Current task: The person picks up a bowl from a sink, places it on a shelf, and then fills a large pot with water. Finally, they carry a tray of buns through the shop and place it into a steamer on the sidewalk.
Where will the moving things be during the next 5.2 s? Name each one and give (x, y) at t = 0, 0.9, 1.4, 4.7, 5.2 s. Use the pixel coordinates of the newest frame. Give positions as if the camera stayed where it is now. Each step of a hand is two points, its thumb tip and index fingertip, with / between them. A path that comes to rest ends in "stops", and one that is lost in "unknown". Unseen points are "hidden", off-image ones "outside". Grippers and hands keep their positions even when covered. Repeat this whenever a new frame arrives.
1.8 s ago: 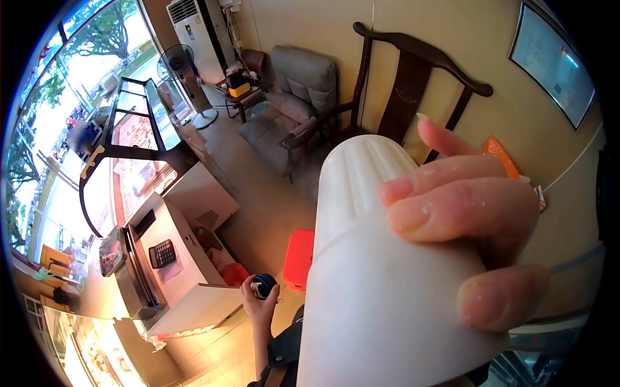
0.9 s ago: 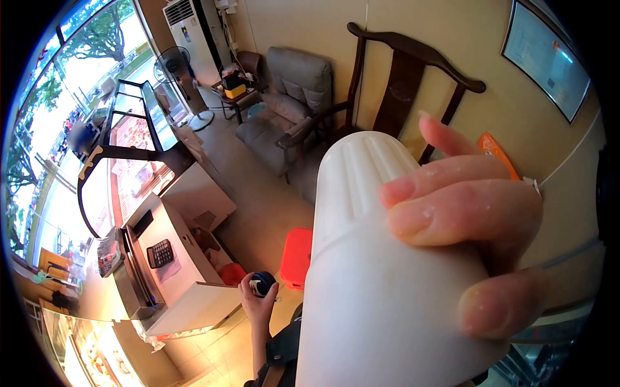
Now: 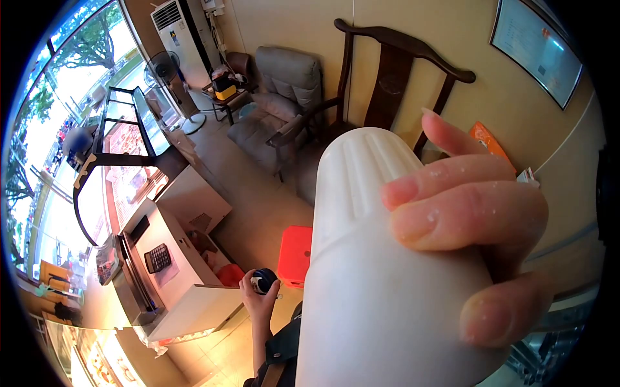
white insulated tumbler: (387, 273) (394, 296) hidden hidden hidden
navy and white tumbler lid: (263, 282) (261, 281) (263, 282) (271, 282) (277, 276)
left hand: (277, 283)/(254, 273) (275, 283)/(253, 272) (277, 284)/(255, 273) (285, 285)/(263, 272) (290, 281)/(270, 264)
right hand: (412, 319)/(452, 304) (418, 346)/(456, 339) unknown

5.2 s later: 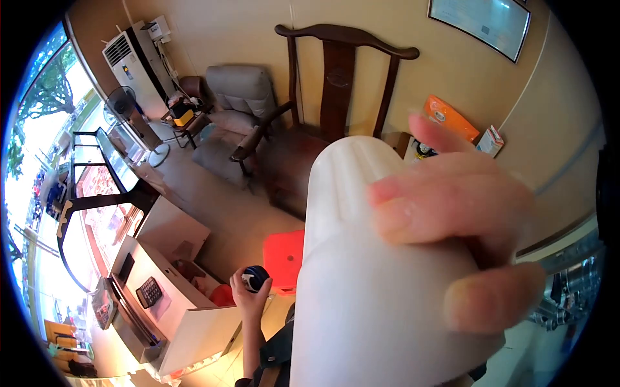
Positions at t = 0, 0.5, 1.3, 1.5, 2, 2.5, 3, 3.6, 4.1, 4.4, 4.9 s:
white insulated tumbler: hidden (359, 245) (419, 218) (445, 183) (439, 178) (440, 186) (440, 186) hidden hidden hidden hidden
navy and white tumbler lid: (255, 279) (292, 236) (427, 207) (445, 177) (440, 172) (444, 175) (444, 175) hidden hidden hidden hidden
left hand: (268, 281)/(246, 269) (304, 253)/(283, 217) (418, 235)/(419, 196) (401, 222)/(397, 196) (349, 265)/(340, 259) (341, 268)/(335, 264) (420, 301)/(416, 297) (475, 326)/(471, 325) (524, 329)/(522, 328) (541, 341)/(541, 340) (546, 340)/(544, 339)

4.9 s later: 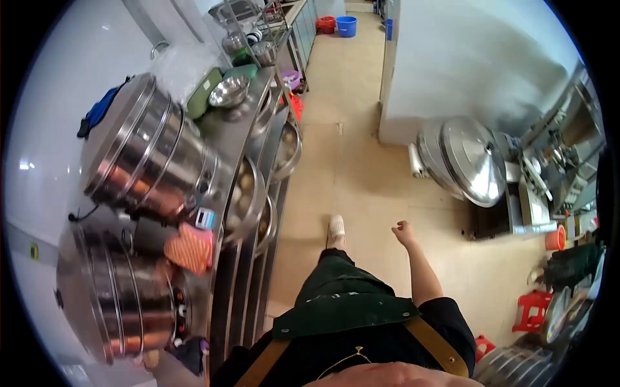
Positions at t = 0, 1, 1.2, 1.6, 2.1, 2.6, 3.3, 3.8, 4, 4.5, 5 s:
left hand: (279, 321)/(277, 322) (307, 102)/(305, 106) (309, 89)/(308, 93) (307, 35)/(306, 38) unknown
right hand: (394, 231)/(400, 226) (371, 58)/(374, 59) (358, 44)/(361, 45) (371, 46)/(373, 47) (369, 32)/(371, 33) (324, 11)/(326, 11) (307, 2)/(308, 2) (286, 1)/(286, 1) (284, 3)/(284, 3) stops

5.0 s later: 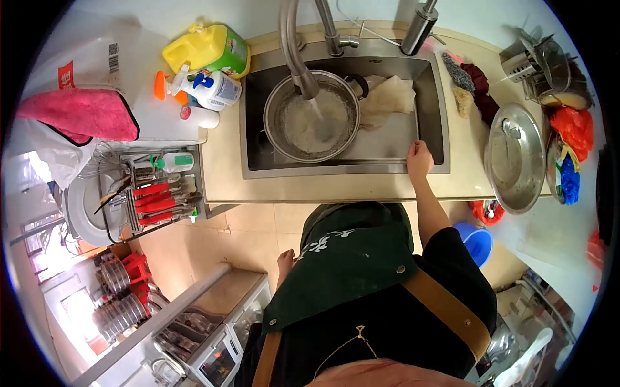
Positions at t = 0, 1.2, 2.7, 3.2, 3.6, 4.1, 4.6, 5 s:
large steel gooseneck faucet spout: (288, 19) (288, 19) (288, 19) (288, 19) (272, 14) (257, 13) stops
left hand: (291, 249)/(293, 250) (294, 243)/(294, 243) (295, 249)/(296, 249) (293, 248)/(294, 247) (301, 264)/(303, 263) (297, 261)/(297, 261) stops
right hand: (415, 144)/(416, 144) (414, 144)/(416, 145) (414, 145)/(415, 145) (321, 81)/(324, 65) (274, 72)/(291, 63) (257, 65)/(269, 53) stops

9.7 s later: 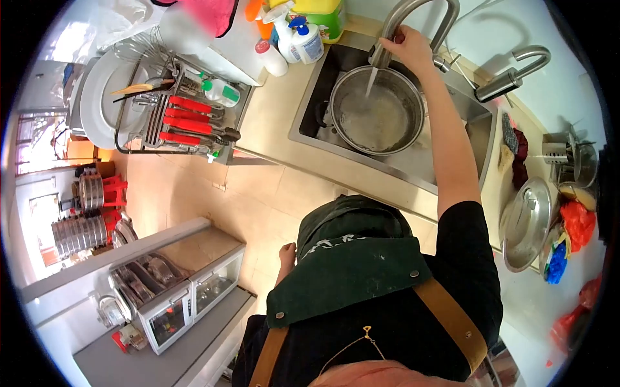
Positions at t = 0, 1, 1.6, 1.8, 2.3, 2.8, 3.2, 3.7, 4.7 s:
left hand: (294, 243)/(294, 245) (286, 223)/(285, 224) (294, 227)/(294, 228) (292, 230)/(293, 231) (292, 228)/(291, 229) stops

